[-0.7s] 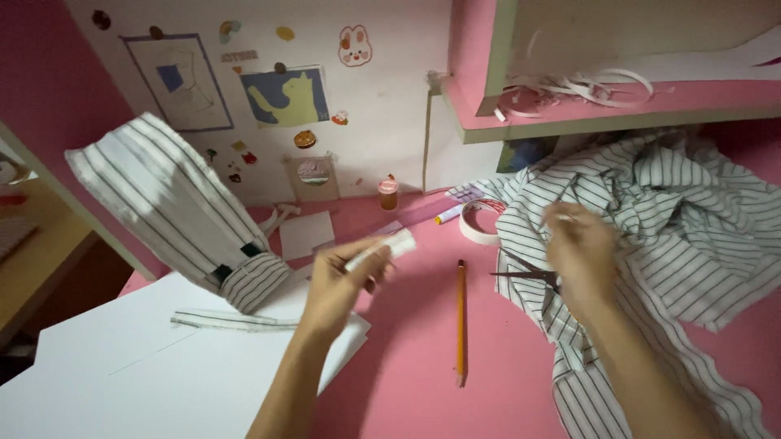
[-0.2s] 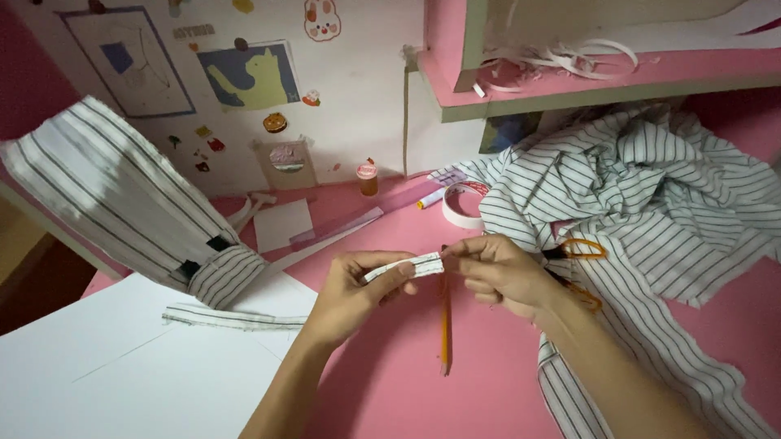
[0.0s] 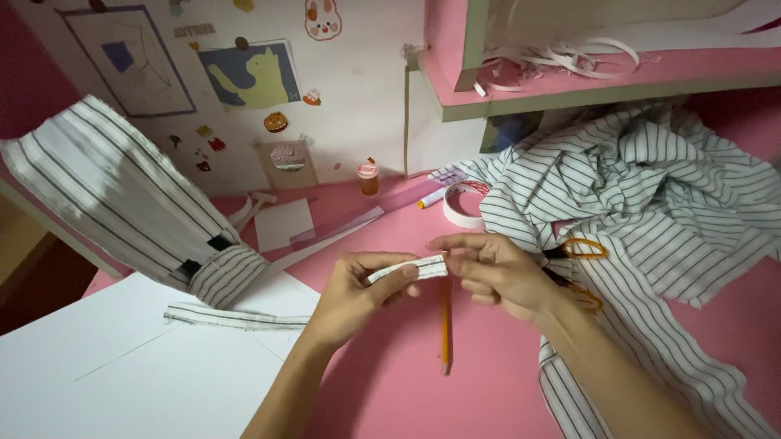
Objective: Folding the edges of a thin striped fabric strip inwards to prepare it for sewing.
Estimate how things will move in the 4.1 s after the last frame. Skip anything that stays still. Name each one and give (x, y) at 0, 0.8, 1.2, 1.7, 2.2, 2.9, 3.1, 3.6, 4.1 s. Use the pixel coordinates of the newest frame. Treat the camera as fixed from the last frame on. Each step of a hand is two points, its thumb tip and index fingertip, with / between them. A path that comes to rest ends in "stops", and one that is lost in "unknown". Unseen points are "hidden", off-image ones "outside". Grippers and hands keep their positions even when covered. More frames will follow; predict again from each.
thin striped fabric strip: (297, 322) (299, 318) (297, 288) (294, 296) (299, 297) (300, 299) (302, 299) (302, 303) (308, 296)
left hand: (415, 274)/(425, 260) (422, 274)/(431, 258) (409, 273)/(407, 255) (400, 268)/(403, 263) (402, 262)/(404, 254) (401, 259)/(405, 252) (401, 260)/(405, 251) (406, 258)/(412, 253) (415, 281)/(423, 273)
right hand: (446, 263)/(433, 255) (502, 218)/(498, 215) (510, 213)/(508, 208) (532, 201)/(539, 190) (434, 273)/(417, 265) (435, 278)/(414, 263) (435, 278)/(414, 263) (429, 277)/(414, 272) (438, 282)/(429, 291)

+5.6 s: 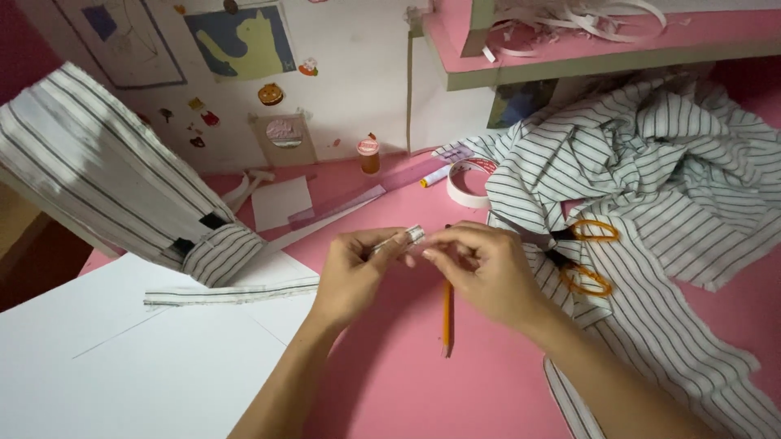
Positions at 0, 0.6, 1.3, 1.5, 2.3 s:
thin striped fabric strip: (303, 285) (305, 281) (300, 294) (299, 296) (302, 314)
left hand: (412, 233)/(422, 234) (419, 240)/(428, 230) (426, 259)/(435, 247) (418, 258)/(426, 250) (407, 250)/(420, 261)
right hand: (427, 256)/(424, 248) (433, 245)/(426, 245) (448, 234)/(441, 238) (435, 243)/(430, 251) (433, 248)/(429, 248)

